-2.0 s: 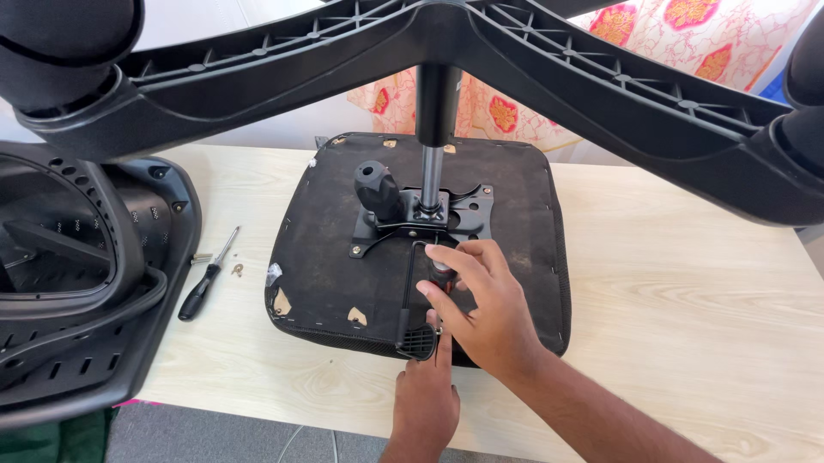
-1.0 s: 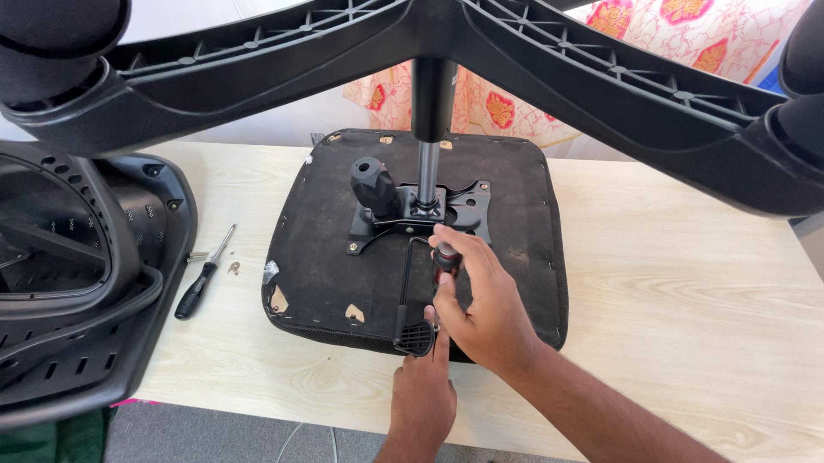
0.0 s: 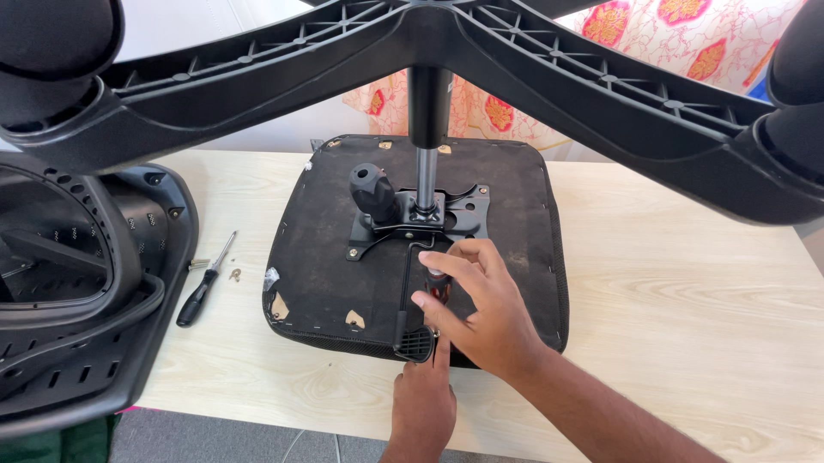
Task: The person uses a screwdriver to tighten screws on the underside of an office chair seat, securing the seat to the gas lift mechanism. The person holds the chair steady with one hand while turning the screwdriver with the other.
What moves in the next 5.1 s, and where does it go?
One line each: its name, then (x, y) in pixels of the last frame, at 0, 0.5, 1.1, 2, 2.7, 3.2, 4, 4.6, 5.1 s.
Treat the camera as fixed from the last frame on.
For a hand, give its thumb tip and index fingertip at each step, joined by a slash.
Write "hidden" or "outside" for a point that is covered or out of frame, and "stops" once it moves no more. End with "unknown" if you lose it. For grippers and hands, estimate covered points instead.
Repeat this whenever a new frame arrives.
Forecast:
right hand: (423, 300)/(424, 255) (415, 304)/(413, 256) (428, 291)/(431, 250) (434, 305)/(416, 266) (430, 292)/(431, 234) (430, 290)/(435, 245) (432, 297)/(432, 252) (432, 303)/(433, 256) (426, 302)/(424, 253)

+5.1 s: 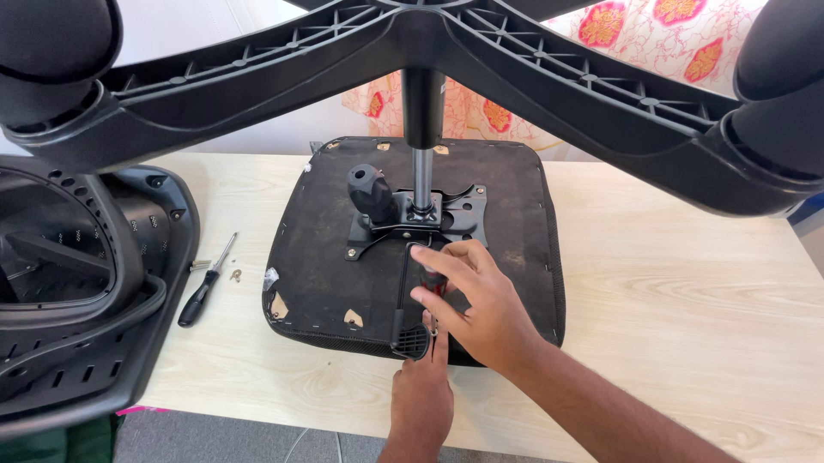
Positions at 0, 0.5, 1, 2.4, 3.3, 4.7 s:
red and black screwdriver: (434, 284) (433, 282) (430, 273) (435, 283) (449, 272) (436, 287)
right hand: (420, 299)/(417, 251) (421, 296)/(416, 249) (429, 292)/(429, 239) (428, 299)/(429, 262) (446, 275)/(454, 235) (431, 306)/(428, 255)

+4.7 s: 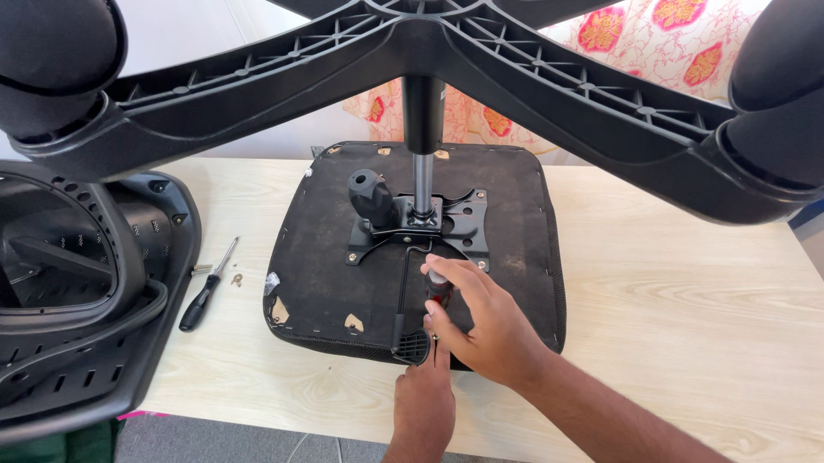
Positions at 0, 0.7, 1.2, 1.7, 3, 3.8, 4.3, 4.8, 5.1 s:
right hand: (432, 309)/(430, 259) (440, 309)/(426, 266) (422, 314)/(419, 273) (426, 304)/(426, 260) (420, 310)/(421, 268) (421, 311)/(421, 266) (434, 302)/(430, 255) (448, 300)/(438, 250) (422, 307)/(416, 263)

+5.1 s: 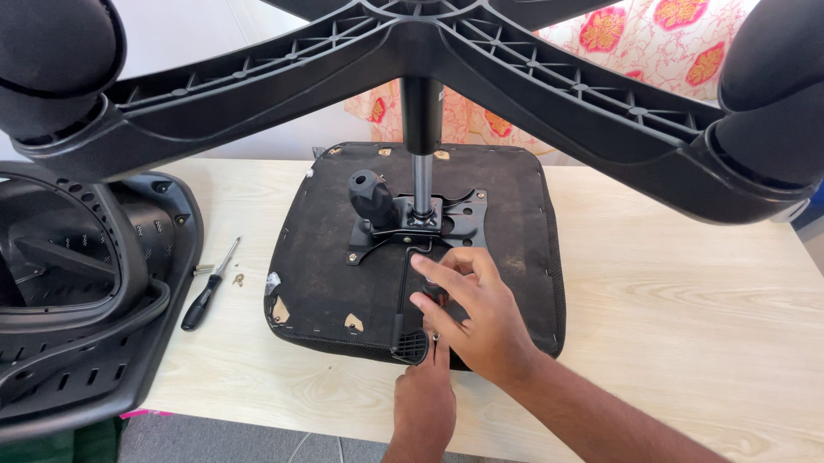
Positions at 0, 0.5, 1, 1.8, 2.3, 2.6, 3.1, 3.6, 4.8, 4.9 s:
right hand: (421, 306)/(415, 263) (429, 305)/(427, 253) (435, 303)/(431, 257) (430, 294)/(432, 248) (435, 297)/(434, 249) (433, 308)/(422, 264) (441, 304)/(433, 257) (428, 306)/(430, 263) (421, 305)/(422, 263) (435, 299)/(431, 254)

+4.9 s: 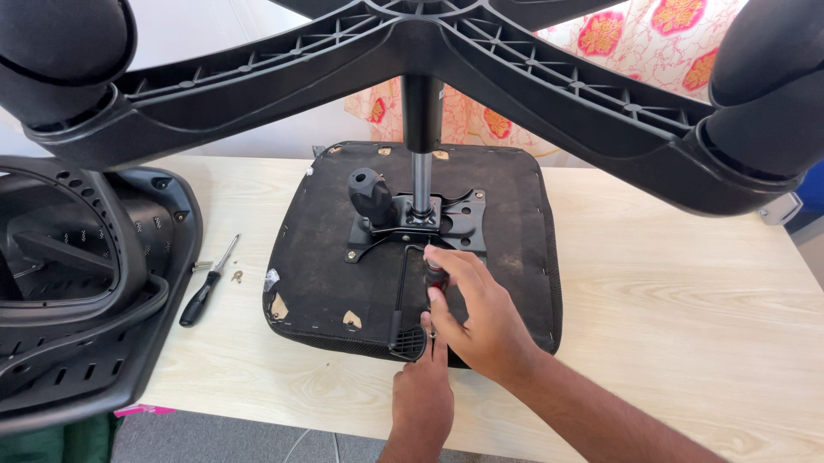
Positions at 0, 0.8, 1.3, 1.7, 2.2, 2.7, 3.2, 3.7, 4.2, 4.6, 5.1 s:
red and black screwdriver: (435, 282) (432, 292) (461, 273) (494, 271) (483, 288) (490, 287) (499, 287) (514, 287) (557, 296) (570, 322) (537, 314)
small metal screw: (433, 334) (433, 334) (434, 332) (453, 333) (384, 260) (331, 204) hidden hidden hidden hidden hidden
left hand: (434, 385)/(432, 330) (438, 384)/(434, 336) (446, 378)/(435, 320) (453, 368)/(460, 339) (370, 367)/(373, 340) (327, 214)/(322, 208) (345, 206)/(342, 201) (343, 239)/(339, 225) (370, 323)/(368, 319) (378, 344)/(356, 337) (377, 342)/(361, 336)
right hand: (434, 297)/(431, 252) (422, 305)/(417, 267) (454, 275)/(463, 232) (496, 264)/(512, 226) (483, 281)/(504, 236) (489, 276)/(520, 235) (497, 275)/(535, 241) (513, 279)/(550, 241) (561, 293)/(576, 264) (560, 322)/(571, 289) (533, 311)/(542, 278)

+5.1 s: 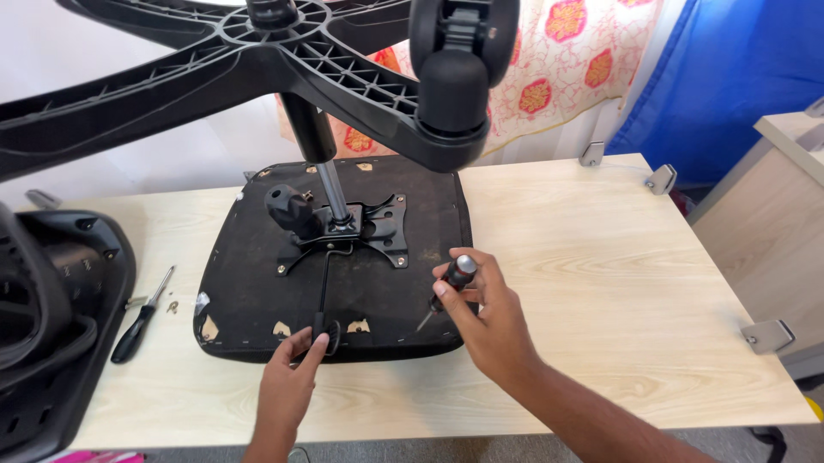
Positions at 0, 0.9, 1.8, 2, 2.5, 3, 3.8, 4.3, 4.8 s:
red and black screwdriver: (447, 288) (352, 315) (463, 323) (492, 313) (523, 280) (460, 289) (400, 330) (401, 327) (379, 270)
black office chair seat with wheeled base: (341, 219) (335, 211) (336, 216) (341, 226) (352, 213) (346, 211) (349, 212) (336, 232) (311, 229)
left hand: (322, 336)/(311, 334) (227, 302)/(224, 329) (275, 350)/(269, 384) (306, 361)/(291, 399) (361, 374)/(355, 402) (256, 331)/(233, 350) (244, 285)/(245, 305) (241, 343)/(244, 365) (228, 351)/(186, 350)
right hand: (441, 286)/(450, 256) (328, 324)/(341, 317) (413, 297)/(426, 290) (444, 280)/(457, 276) (474, 243)/(491, 246) (428, 282)/(449, 288) (371, 340)/(405, 299) (376, 323)/(395, 318) (402, 224)/(391, 243)

